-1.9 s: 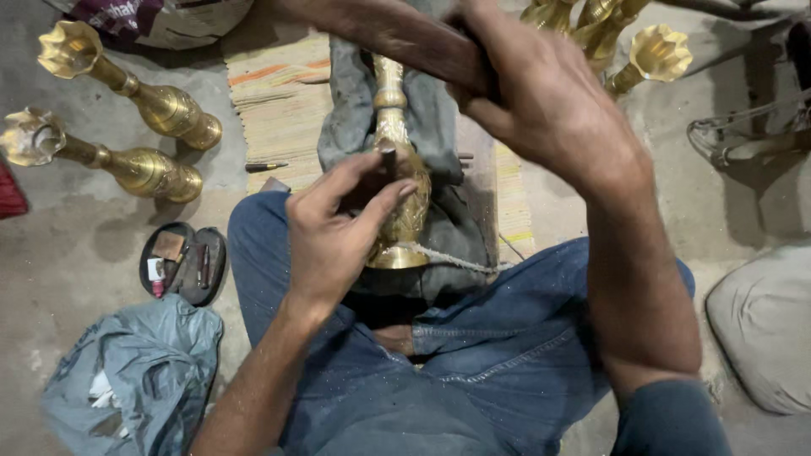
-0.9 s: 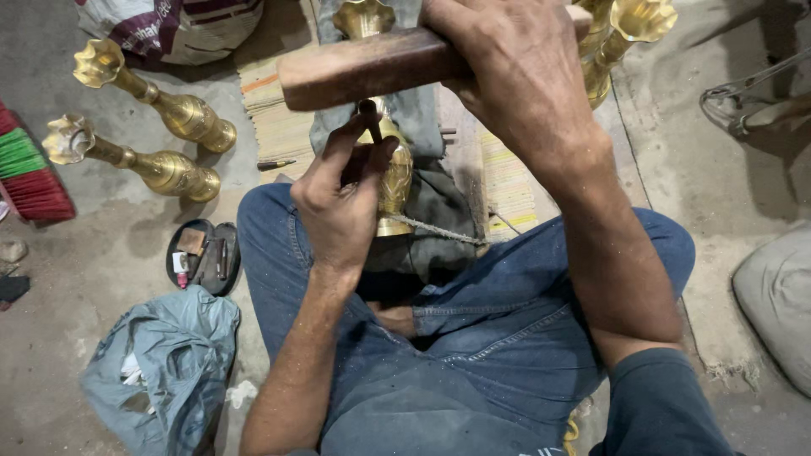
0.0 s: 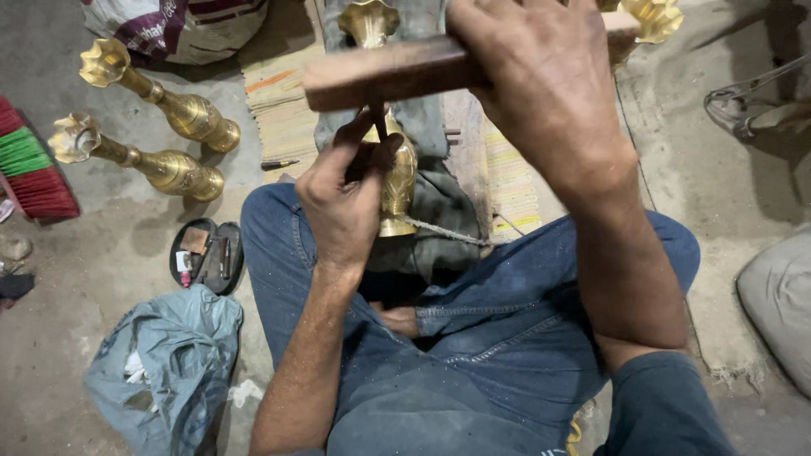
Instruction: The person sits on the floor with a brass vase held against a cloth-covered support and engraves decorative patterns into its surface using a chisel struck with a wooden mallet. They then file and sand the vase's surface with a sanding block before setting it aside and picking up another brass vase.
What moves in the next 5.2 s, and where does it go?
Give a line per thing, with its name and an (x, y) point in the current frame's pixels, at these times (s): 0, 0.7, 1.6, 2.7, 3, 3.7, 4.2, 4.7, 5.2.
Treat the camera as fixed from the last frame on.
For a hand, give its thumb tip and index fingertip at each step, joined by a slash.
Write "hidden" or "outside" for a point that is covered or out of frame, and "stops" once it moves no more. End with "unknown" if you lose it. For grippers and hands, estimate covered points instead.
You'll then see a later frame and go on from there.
wooden block mallet: (456, 63) (444, 60) (448, 63) (433, 52) (427, 42) (446, 71) (441, 67) (444, 74) (457, 71)
right hand: (463, 61)/(463, 23) (452, 65)/(464, 29) (464, 71)/(462, 39) (454, 68)/(455, 27) (455, 78)/(462, 33) (465, 68)/(463, 40) (462, 79)/(459, 40) (459, 78)/(457, 39) (471, 76)/(472, 47)

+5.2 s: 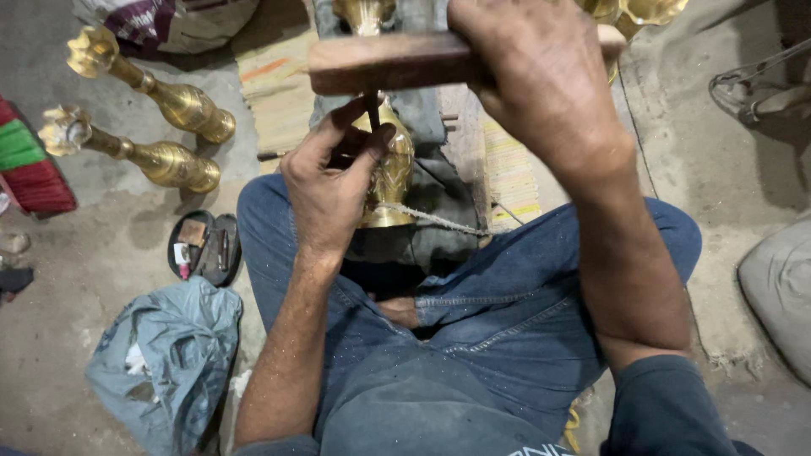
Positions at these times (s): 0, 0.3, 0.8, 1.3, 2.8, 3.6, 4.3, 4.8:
wooden block mallet: (454, 58) (438, 39) (433, 33) (446, 63) (379, 137) (424, 136) (499, 115) (463, 165)
dark metal chisel: (373, 109) (367, 104) (371, 106) (371, 105) (326, 162) (332, 175) hidden hidden
left hand: (381, 140)/(366, 103) (381, 138)/(366, 100) (383, 139)/(366, 100) (380, 139)/(366, 109) (337, 178)/(330, 163) (345, 189)/(339, 174) (361, 316)/(375, 299) (351, 321)/(364, 301)
right hand: (469, 63)/(469, 32) (466, 54)/(467, 18) (472, 62)/(469, 38) (469, 63)/(466, 24) (376, 188)/(412, 123) (414, 202)/(431, 136) (474, 166)/(486, 146) (457, 210)/(470, 176)

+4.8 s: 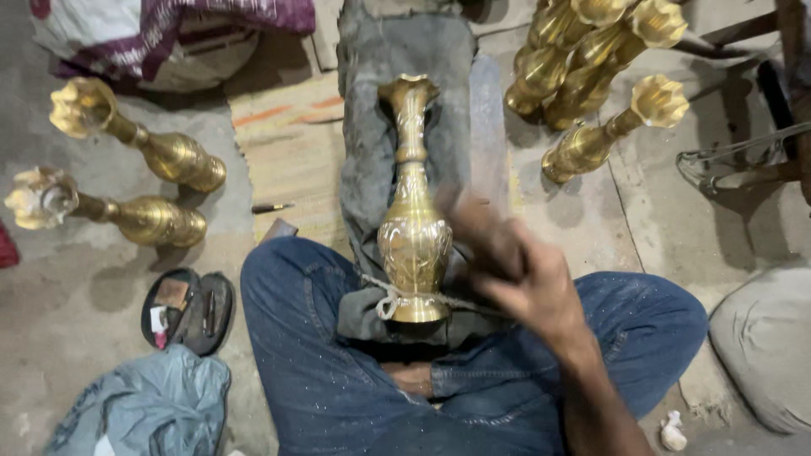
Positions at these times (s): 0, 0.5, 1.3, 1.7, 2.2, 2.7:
wooden block mallet: (488, 238) (418, 361) (438, 340) (453, 321) (471, 418) (489, 427)
dark metal chisel: hidden hidden hidden (333, 222) (390, 177) (383, 158)
left hand: (387, 412)/(400, 389) (366, 424)/(379, 398) (302, 425)/(311, 392) (345, 230)/(340, 209) (433, 182)/(387, 177) (422, 162)/(378, 166)
right hand: (473, 276)/(488, 244) (433, 343)/(411, 316) (468, 347)/(456, 301) (476, 328)/(467, 292) (479, 442)/(464, 401) (625, 127)/(668, 103)

